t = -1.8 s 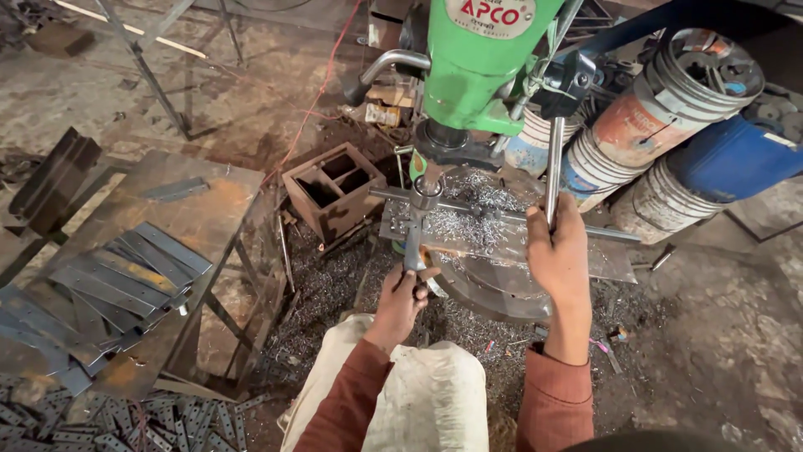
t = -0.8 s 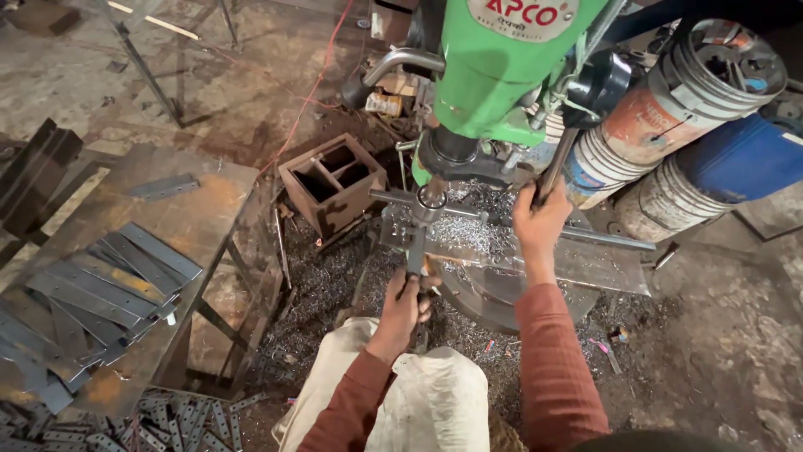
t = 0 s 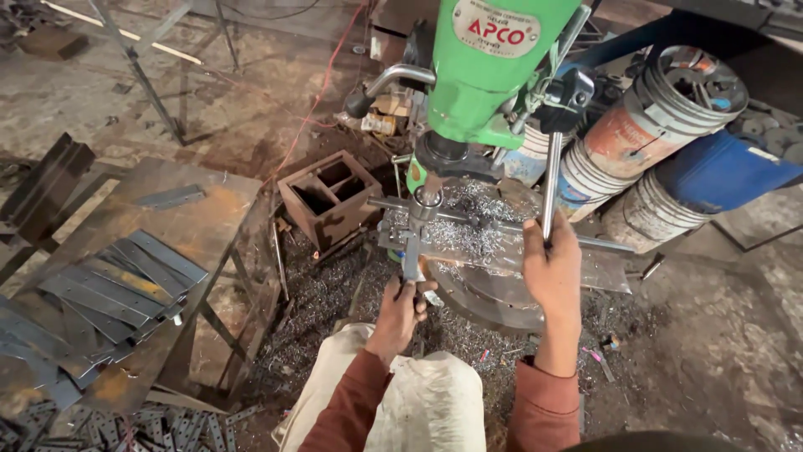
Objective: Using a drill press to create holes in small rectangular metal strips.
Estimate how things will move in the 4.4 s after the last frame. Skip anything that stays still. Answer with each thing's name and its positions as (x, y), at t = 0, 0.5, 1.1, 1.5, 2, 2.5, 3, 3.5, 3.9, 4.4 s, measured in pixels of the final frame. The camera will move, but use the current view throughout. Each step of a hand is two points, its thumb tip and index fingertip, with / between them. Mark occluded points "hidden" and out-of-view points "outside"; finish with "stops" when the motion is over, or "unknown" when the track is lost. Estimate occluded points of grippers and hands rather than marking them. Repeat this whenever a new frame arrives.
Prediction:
flat grey metal strip: (412, 260) (409, 287) (387, 399) (397, 327) (412, 264) (413, 258) (413, 260) (412, 259) (409, 275) (379, 300)
left hand: (408, 280)/(414, 273) (403, 319)/(403, 313) (388, 407)/(379, 405) (392, 362)/(397, 355) (413, 289)/(417, 286) (416, 277)/(421, 269) (414, 280)/(421, 273) (415, 277)/(420, 269) (409, 303)/(415, 293) (370, 336)/(377, 334)
right hand: (531, 222)/(535, 219) (528, 219)/(532, 225) (529, 225)/(535, 230) (528, 225)/(534, 229) (529, 225)/(534, 228) (522, 220)/(529, 235) (522, 189)/(525, 194) (524, 218)/(526, 225) (527, 224)/(530, 224) (526, 230)/(529, 226)

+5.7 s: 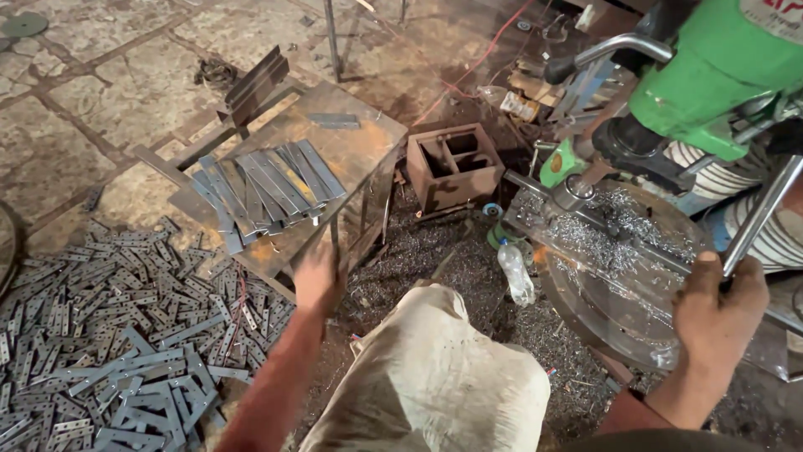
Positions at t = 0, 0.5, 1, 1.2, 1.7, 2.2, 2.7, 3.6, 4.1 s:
chrome drill press feed lever: (758, 220) (758, 220) (751, 228) (752, 228) (751, 230) (753, 232) (727, 211) (757, 230) (763, 234)
flat grey metal strip: (307, 172) (296, 163) (386, 215) (485, 260) (529, 250) (537, 247) (535, 247) (508, 298) (465, 335)
left hand: (341, 262)/(329, 245) (303, 170)/(298, 173) (372, 240)/(375, 238) (454, 284)/(459, 280) (520, 277)/(519, 278) (531, 265)/(535, 261) (525, 268)/(527, 265) (488, 314)/(485, 310) (452, 350)/(450, 343)
right hand: (709, 254)/(704, 277) (710, 253)/(709, 269) (706, 259)/(701, 275) (707, 260)/(702, 275) (707, 262)/(704, 268) (705, 266)/(704, 262) (689, 225)/(688, 230) (711, 261)/(713, 261) (714, 265)/(714, 268)

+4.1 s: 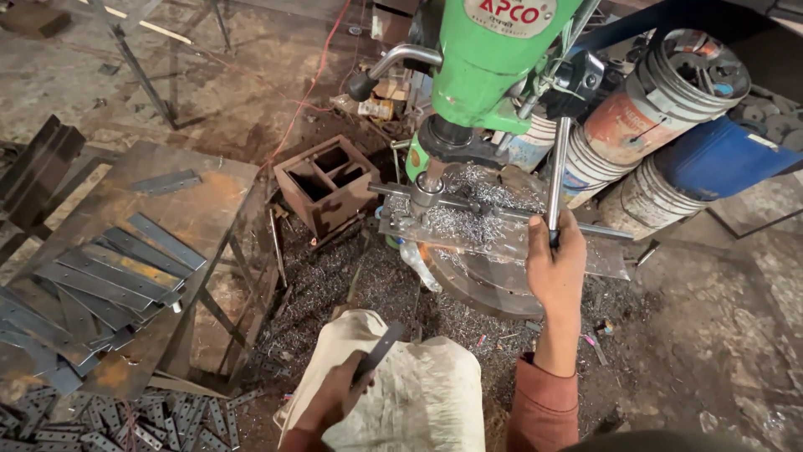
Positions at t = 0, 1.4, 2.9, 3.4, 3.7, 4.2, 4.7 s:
chrome drill press feed lever: (558, 180) (539, 156) (550, 183) (550, 183) (550, 185) (554, 189) (558, 187)
flat grey metal strip: (375, 354) (412, 239) hidden hidden hidden hidden hidden
flat grey metal strip: (167, 240) (167, 240) (167, 240) (167, 240) (167, 247) (283, 284) (417, 282)
left hand: (373, 372)/(369, 364) (414, 254)/(418, 254) outside (259, 289)/(246, 279) (216, 268)/(185, 248) (235, 319)/(249, 318) (393, 313)/(396, 292)
right hand: (535, 216)/(539, 218) (518, 172)/(521, 175) (527, 225)/(533, 234) (527, 226)/(532, 236) (528, 229)/(533, 238) (530, 233)/(537, 223) (536, 229)/(540, 240)

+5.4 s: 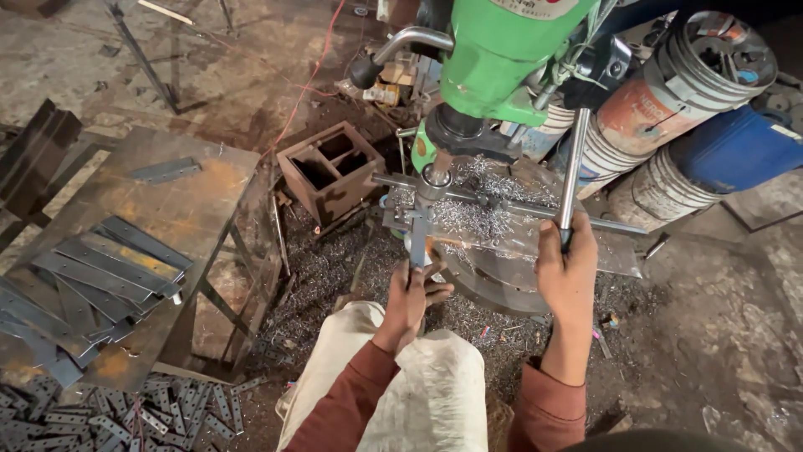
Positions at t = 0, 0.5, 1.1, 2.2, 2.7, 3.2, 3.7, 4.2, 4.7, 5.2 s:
chrome drill press feed lever: (573, 175) (561, 162) (551, 150) (571, 172) (569, 175) (560, 172) (545, 150) (551, 167) (562, 175) hidden
flat grey metal strip: (418, 244) (416, 238) (415, 237) (389, 350) (412, 260) (415, 236) (413, 228) (411, 232) (329, 331) hidden
left hand: (416, 267)/(424, 258) (417, 259)/(422, 251) (412, 261)/(416, 257) (368, 373)/(371, 372) (414, 292)/(420, 285) (419, 256)/(423, 250) (418, 252)/(420, 245) (418, 252)/(422, 244) (326, 349)/(337, 342) outside
right hand: (547, 221)/(548, 222) (536, 197)/(532, 207) (530, 173)/(531, 173) (549, 213)/(547, 208) (546, 215)/(545, 210) (533, 208)/(535, 223) (523, 163)/(525, 170) (521, 204)/(528, 214) (544, 214)/(549, 222) (572, 224)/(568, 218)

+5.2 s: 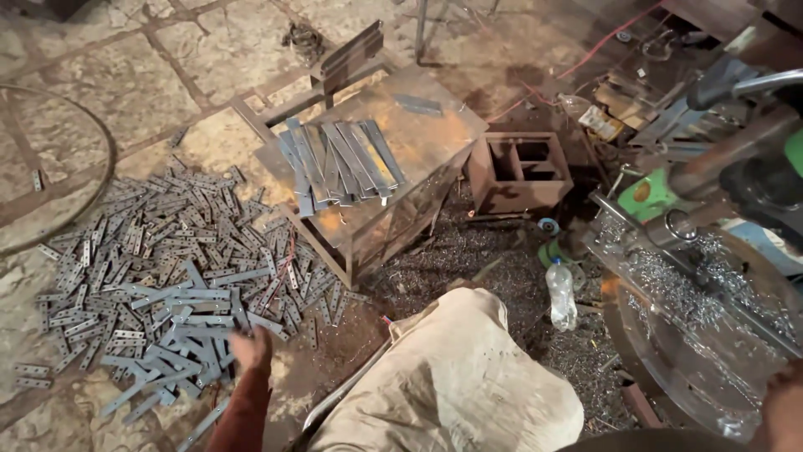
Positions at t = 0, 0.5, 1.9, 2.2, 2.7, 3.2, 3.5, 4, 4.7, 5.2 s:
flat grey metal strip: hidden hidden (416, 189) (552, 286) (597, 290) (602, 274) stops
left hand: (257, 321)/(241, 322) (368, 194)/(372, 168) (419, 224)/(420, 216) (530, 313)/(537, 310) (580, 321)/(587, 316) (587, 296)/(596, 293) (590, 291)/(605, 291) stops
right hand: (775, 372)/(774, 364) outside outside outside outside outside (799, 338)/(792, 328) (797, 298)/(797, 296) outside (795, 306)/(790, 314)

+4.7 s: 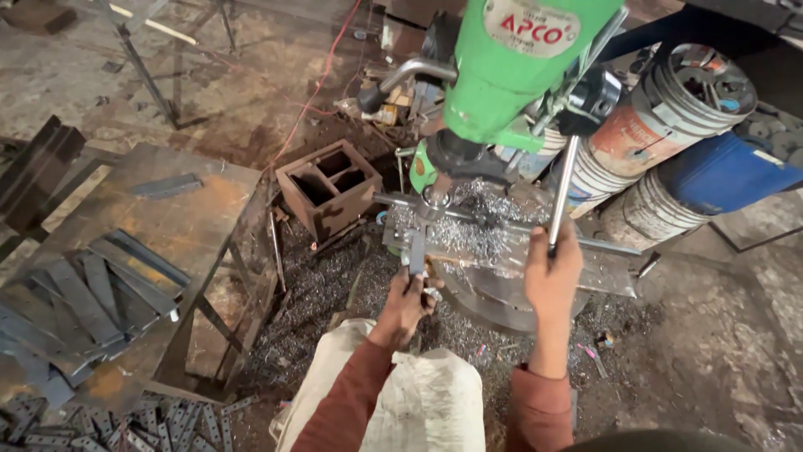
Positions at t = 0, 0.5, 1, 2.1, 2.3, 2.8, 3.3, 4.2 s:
flat grey metal strip: (417, 256) (418, 259) (420, 259) (392, 384) (413, 362) (412, 281) (413, 270) (413, 257)
left hand: (418, 275)/(426, 270) (417, 276)/(425, 268) (421, 277)/(426, 273) (408, 391)/(402, 383) (402, 393)/(399, 379) (417, 320)/(419, 296) (416, 300)/(422, 272) (416, 277)/(426, 276)
right hand: (539, 230)/(540, 229) (529, 216)/(530, 223) (534, 220)/(539, 227) (541, 234)/(548, 241) (544, 233)/(548, 240) (539, 236)/(544, 244) (538, 237)/(543, 242) (532, 232)/(524, 236)

